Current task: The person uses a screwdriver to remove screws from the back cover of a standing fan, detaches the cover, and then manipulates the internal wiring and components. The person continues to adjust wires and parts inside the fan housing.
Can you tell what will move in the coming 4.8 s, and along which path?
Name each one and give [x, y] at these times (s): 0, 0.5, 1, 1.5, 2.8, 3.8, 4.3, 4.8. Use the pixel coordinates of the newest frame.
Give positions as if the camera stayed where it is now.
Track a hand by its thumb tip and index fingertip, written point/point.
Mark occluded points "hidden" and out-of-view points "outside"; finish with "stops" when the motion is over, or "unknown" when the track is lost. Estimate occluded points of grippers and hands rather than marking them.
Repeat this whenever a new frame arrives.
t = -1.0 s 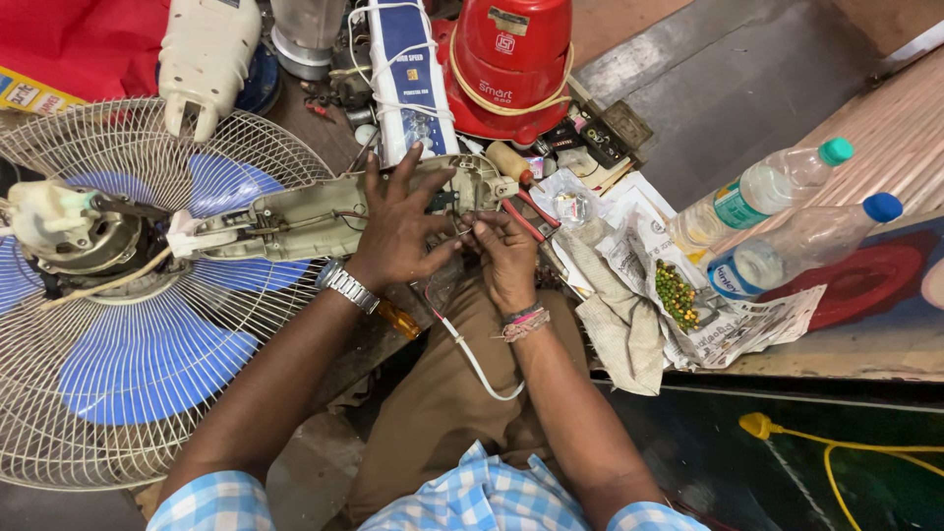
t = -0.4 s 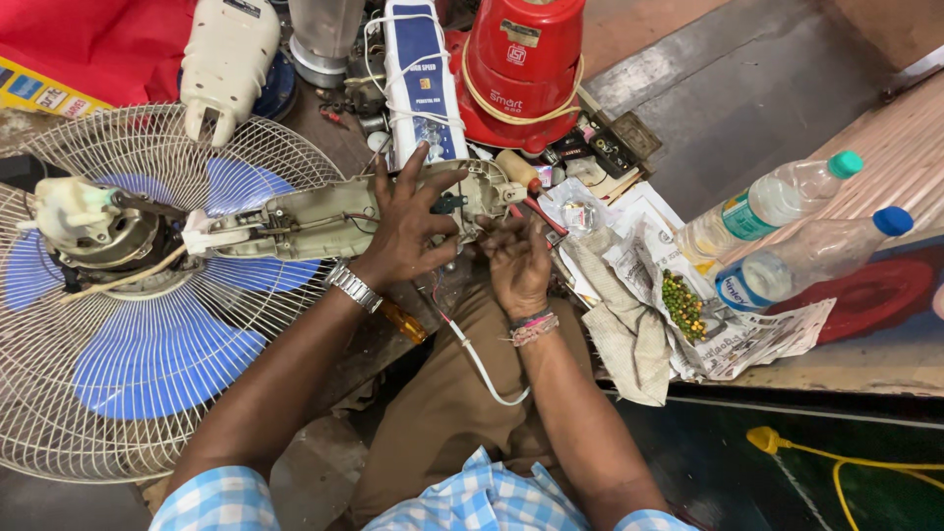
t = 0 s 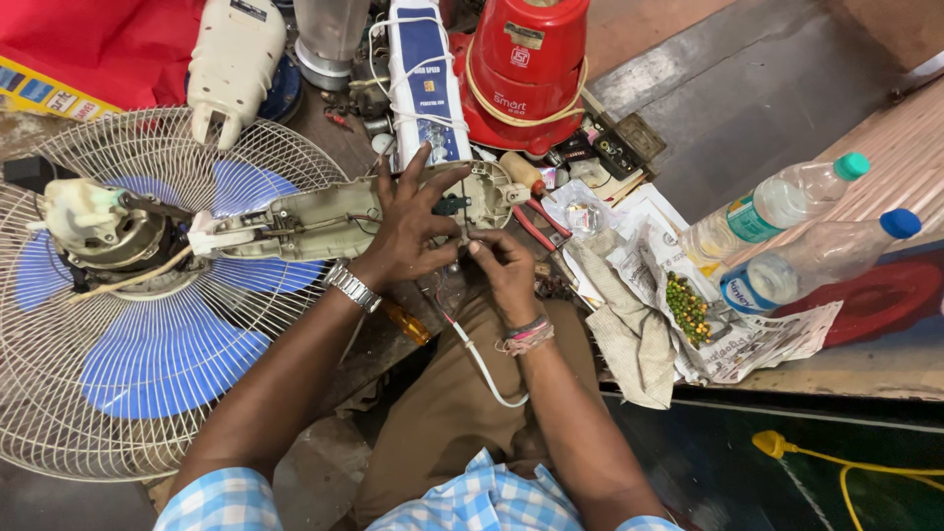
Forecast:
thin electrical wire of the fan: [465, 240] [468, 225] [465, 216] [457, 217] [468, 208] [451, 227] stops
left hand: [460, 249]/[459, 239] [458, 239]/[446, 223] [447, 222]/[440, 213] [450, 223]/[443, 215] [457, 232]/[457, 226] [438, 243]/[426, 224] [436, 243]/[427, 226] [446, 241]/[435, 221]
right hand: [471, 246]/[469, 234] [491, 237]/[493, 227] [477, 219]/[480, 209] [468, 220]/[470, 208] [472, 213]/[474, 202] [478, 224]/[479, 214] [466, 224]/[468, 216] [454, 231]/[456, 216]

